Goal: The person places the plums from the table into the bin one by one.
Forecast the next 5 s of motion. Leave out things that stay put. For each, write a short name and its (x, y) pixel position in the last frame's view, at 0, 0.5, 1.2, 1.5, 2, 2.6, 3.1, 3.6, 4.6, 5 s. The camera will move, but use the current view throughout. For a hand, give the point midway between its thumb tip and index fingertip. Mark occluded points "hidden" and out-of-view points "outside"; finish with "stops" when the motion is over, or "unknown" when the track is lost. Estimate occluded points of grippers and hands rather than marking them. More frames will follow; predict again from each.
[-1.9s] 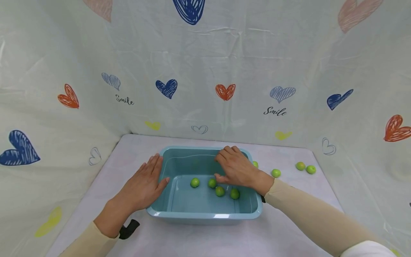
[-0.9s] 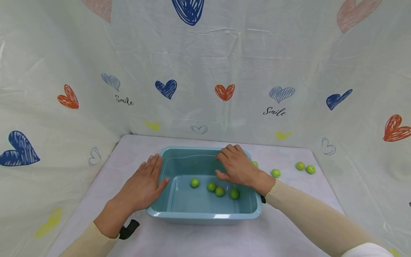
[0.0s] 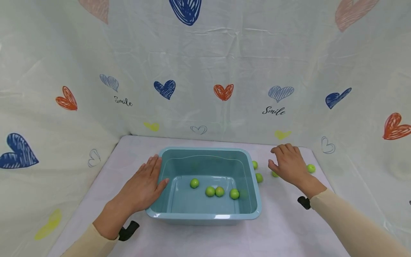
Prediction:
green plum: (311, 168) (311, 168) (311, 168) (311, 168) (309, 168) (310, 168) (311, 162) (294, 149) (230, 155) (217, 166)
right hand: (271, 157) (296, 164) (321, 174) (317, 173) (314, 174) (317, 173) (315, 169) (297, 153) (231, 154) (219, 166)

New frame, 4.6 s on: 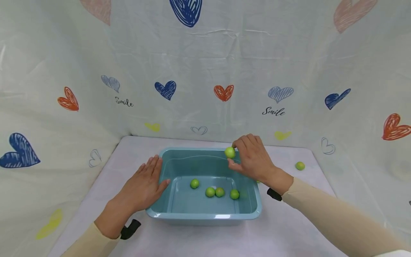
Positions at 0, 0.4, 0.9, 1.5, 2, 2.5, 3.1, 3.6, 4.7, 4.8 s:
green plum: (230, 153) (218, 164) (217, 167) (227, 187) stops
right hand: (231, 154) (219, 166) (218, 170) (218, 169) (218, 169) (221, 166) (252, 147) (291, 144) (307, 167) (307, 168)

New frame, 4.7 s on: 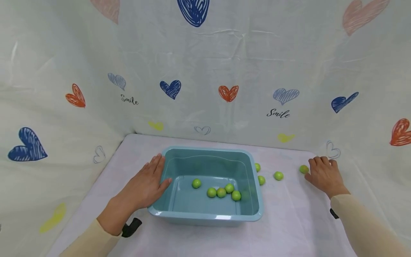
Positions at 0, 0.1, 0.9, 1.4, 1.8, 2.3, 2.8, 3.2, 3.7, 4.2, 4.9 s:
green plum: (304, 169) (304, 169) (303, 168) (303, 167) (302, 160) (293, 153) (276, 150) (259, 147) (234, 152) (211, 179) (208, 184)
right hand: (311, 170) (311, 171) (307, 173) (307, 172) (306, 166) (295, 157) (277, 154) (261, 150) (237, 155) (212, 182) (208, 190)

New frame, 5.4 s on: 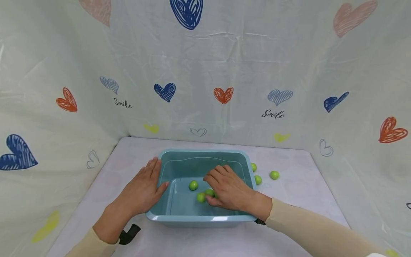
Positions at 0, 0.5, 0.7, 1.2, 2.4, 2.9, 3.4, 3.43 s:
right hand: (204, 190) (205, 188) (206, 187) (219, 175) (282, 162) (280, 174) (276, 176) (276, 177)

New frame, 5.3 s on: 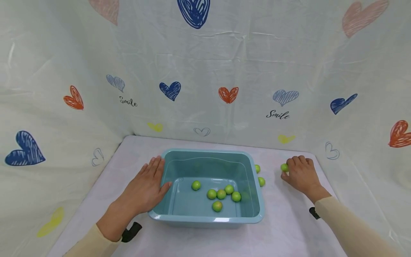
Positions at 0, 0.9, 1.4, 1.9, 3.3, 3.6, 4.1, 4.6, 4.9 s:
green plum: (284, 168) (272, 147) (244, 152) (224, 164) (221, 167) (221, 167) (216, 186) stops
right hand: (288, 171) (274, 149) (246, 154) (225, 166) (222, 170) (222, 170) (221, 168) (221, 168) (223, 165)

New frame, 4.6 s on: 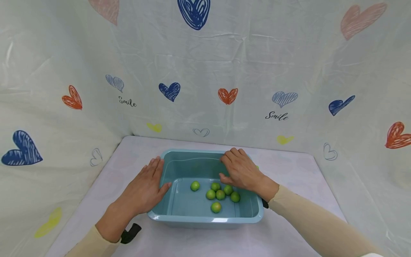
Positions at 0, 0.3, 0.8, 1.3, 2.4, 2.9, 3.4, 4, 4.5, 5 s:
green plum: (260, 183) (260, 183) (260, 183) (260, 183) (260, 183) (260, 182) (260, 182) (263, 174) (265, 171) (269, 163)
right hand: (220, 169) (222, 166) (248, 154) (270, 165) (261, 183) (261, 185) (261, 184) (265, 177) (266, 174) (272, 166)

